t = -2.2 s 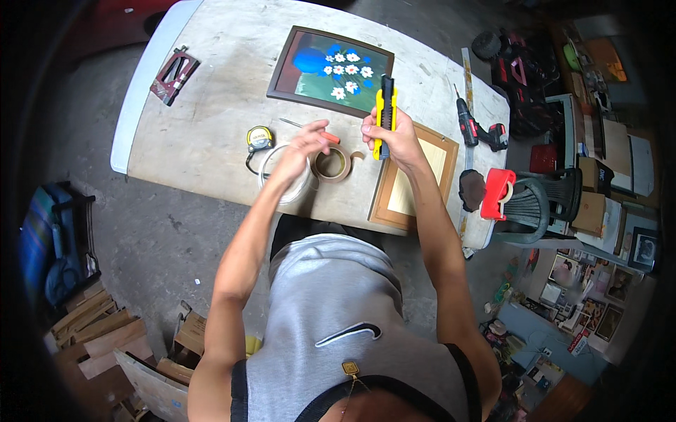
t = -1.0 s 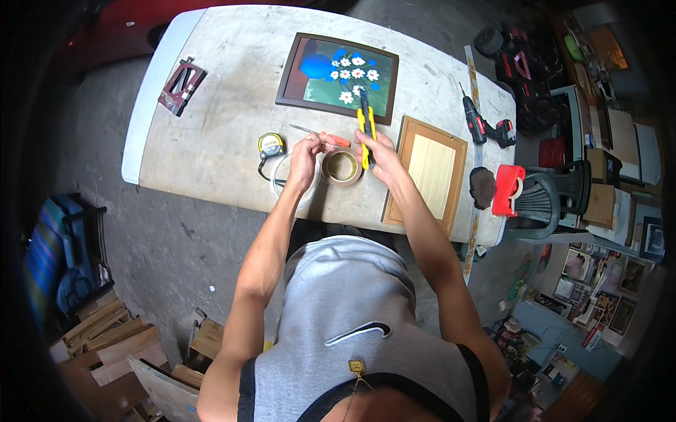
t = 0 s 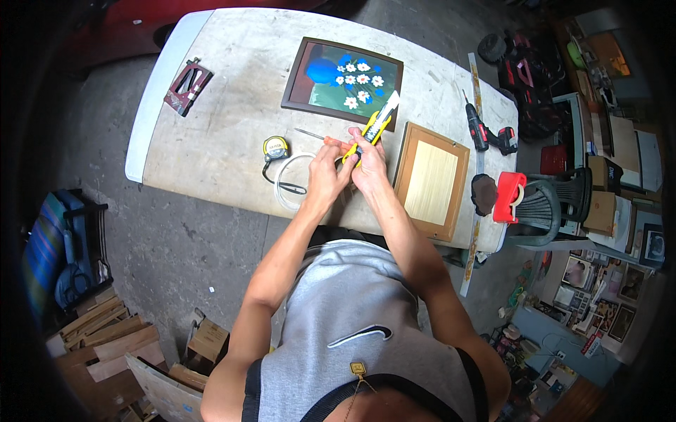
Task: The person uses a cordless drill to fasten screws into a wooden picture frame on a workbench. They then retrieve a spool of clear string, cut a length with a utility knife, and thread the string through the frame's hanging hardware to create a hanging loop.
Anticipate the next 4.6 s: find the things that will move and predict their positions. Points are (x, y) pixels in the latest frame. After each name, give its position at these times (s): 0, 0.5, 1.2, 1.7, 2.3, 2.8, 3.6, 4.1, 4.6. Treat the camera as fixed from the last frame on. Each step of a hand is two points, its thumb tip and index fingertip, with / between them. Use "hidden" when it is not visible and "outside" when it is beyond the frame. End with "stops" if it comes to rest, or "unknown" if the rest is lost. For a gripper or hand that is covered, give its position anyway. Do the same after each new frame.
yellow utility knife: (373, 129) (377, 133) (377, 139) (382, 136) (382, 148) (469, 153) (485, 183) stops
length of clear string: hidden hidden hidden (325, 151) (329, 157) (278, 169) (431, 228) (440, 255) (455, 305)
left hand: (352, 157)/(345, 152) (355, 161)/(347, 156) (348, 157)/(343, 153) (320, 142)/(321, 144) (330, 145)/(330, 153) (295, 145)/(298, 149) (418, 231)/(410, 240) (442, 303)/(439, 300) (436, 346)/(424, 343)
right hand: (354, 131)/(362, 128) (363, 128)/(368, 128) (356, 130)/(370, 131) (372, 145)/(380, 140) (378, 160)/(377, 138) (464, 159)/(477, 150) (496, 191)/(493, 187) (450, 260)/(440, 266) (478, 276)/(470, 275)

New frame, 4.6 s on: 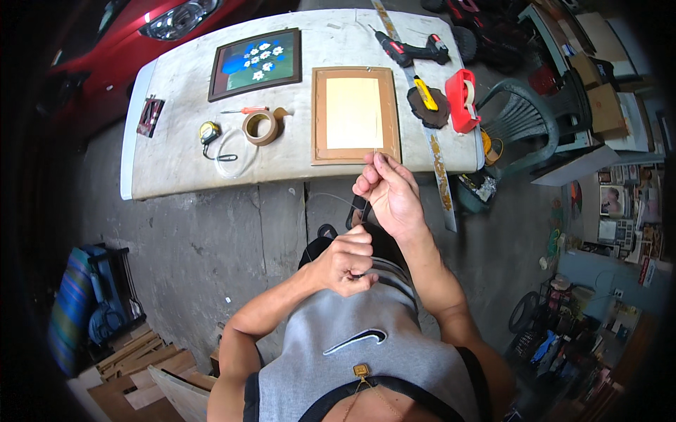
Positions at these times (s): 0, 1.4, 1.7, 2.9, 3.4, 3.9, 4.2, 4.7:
length of clear string: (365, 206) (390, 94) (379, 92) (375, 89) (370, 82) (369, 82) (368, 78) (370, 122)
left hand: (373, 277)/(345, 271) (384, 83)/(379, 74) (379, 83)/(380, 78) (362, 85)/(370, 84) (360, 80)/(366, 76) (359, 81)/(368, 77) (358, 66)/(362, 63) (364, 136)/(366, 132)
right hand: (382, 157)/(369, 158) (391, 100)/(386, 106) (380, 100)/(376, 104) (379, 92)/(378, 97) (374, 87)/(374, 90) (373, 86)/(372, 86) (368, 90)/(369, 94) (378, 120)/(371, 122)

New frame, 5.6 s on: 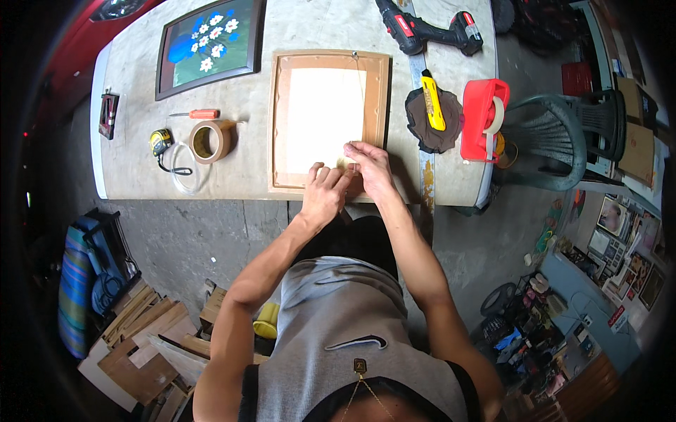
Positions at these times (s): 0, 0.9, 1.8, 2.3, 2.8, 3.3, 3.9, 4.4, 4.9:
length of clear string: (353, 142) (351, 157) (340, 153) (344, 156) (339, 157) (376, 118) (346, 215) (346, 204) (350, 203)
left hand: (341, 190)/(350, 172) (330, 162)/(333, 162) (327, 165)/(325, 164) (325, 169)/(324, 168) (324, 173)/(325, 172) (338, 208)/(336, 164) (333, 184)/(333, 143) (347, 190)/(345, 187) (349, 210)/(348, 211)
right hand: (347, 148)/(345, 147) (380, 163)/(381, 155) (352, 136)/(350, 132) (355, 158)/(355, 149) (356, 158)/(351, 159) (397, 169)/(381, 159) (357, 243)/(352, 257) (347, 219)/(347, 220) (353, 222)/(348, 222)

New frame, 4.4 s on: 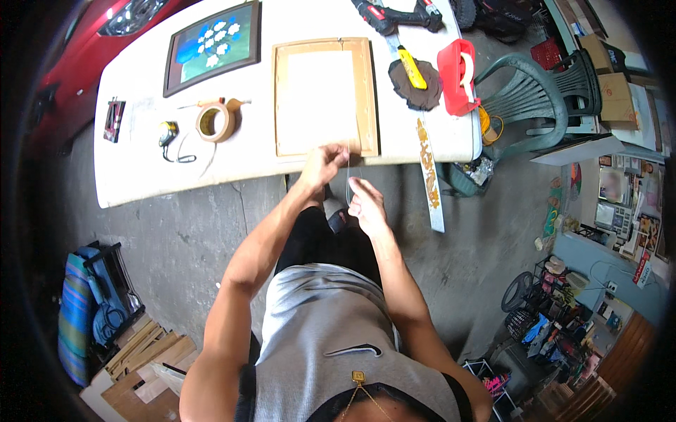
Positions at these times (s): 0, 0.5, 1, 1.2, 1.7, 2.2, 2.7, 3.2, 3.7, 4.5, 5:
length of clear string: (349, 171) (352, 170) (354, 172) (348, 128) (352, 163) (346, 187) (349, 203) (352, 206) (352, 198) (344, 150) (349, 156)
left hand: (347, 157)/(346, 157) (352, 176)/(351, 178) (348, 170)/(347, 170) (350, 175)/(348, 169) (344, 169)/(342, 167) (341, 167)/(342, 165) (341, 165)/(345, 167) (339, 163)/(341, 166) (346, 167)/(347, 168) (350, 177)/(350, 173) (351, 177)/(347, 171)
right hand: (352, 182)/(351, 186) (358, 187)/(352, 189) (364, 180)/(360, 179) (343, 140)/(347, 141) (367, 172)/(366, 174) (359, 202)/(362, 209) (361, 220)/(367, 225) (362, 229)/(366, 237) (362, 219)/(365, 225) (341, 137)/(343, 150) (361, 135)/(356, 151)

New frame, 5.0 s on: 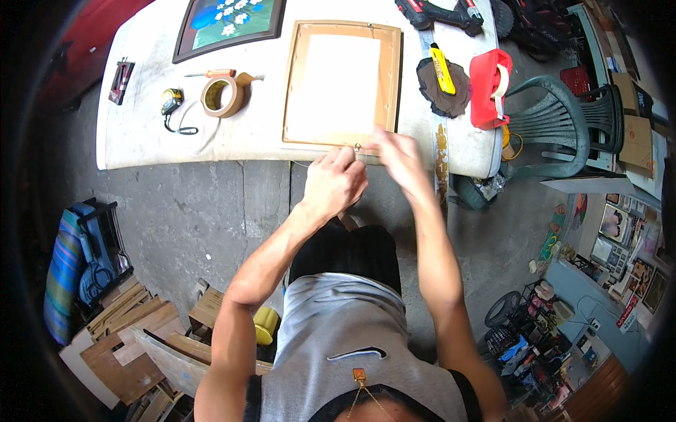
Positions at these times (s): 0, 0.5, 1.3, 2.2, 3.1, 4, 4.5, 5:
length of clear string: (361, 154) (368, 165) (362, 152) (384, 111) (372, 153) (369, 140) (370, 147) (367, 148)
left hand: (360, 177)/(356, 170) (357, 176)/(355, 170) (363, 183)/(361, 172) (354, 161)/(355, 169) (367, 154)/(359, 152) (364, 157)/(356, 154) stops
right hand: (378, 134)/(370, 150) (394, 154)/(385, 164) (366, 151)/(367, 165) (372, 152)/(374, 150) (382, 149)/(378, 147) (380, 132)/(379, 133) (381, 141)/(382, 144) (377, 138)/(381, 141)

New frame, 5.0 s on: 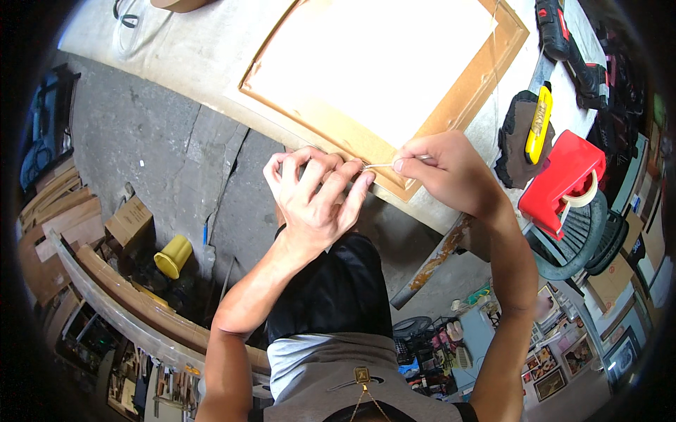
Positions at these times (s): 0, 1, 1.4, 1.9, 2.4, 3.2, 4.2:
length of clear string: (380, 166) (412, 105) (419, 119) (418, 105) (382, 153) (383, 149) (377, 151)
light wooden picture frame: (382, 65) (388, 55) (396, 43) (393, 51) stops
left hand: (361, 176)/(355, 166) (378, 159)/(366, 155) (374, 158)/(369, 153) (375, 160)/(368, 154) (369, 160)/(359, 148) (362, 167)/(366, 154) (355, 190)/(344, 195)
right hand: (405, 160)/(407, 165) (460, 56)/(447, 67) (467, 113)/(459, 109) (388, 152)/(382, 163) (374, 192)/(374, 185) (417, 187)/(416, 191) (371, 214)/(377, 219)

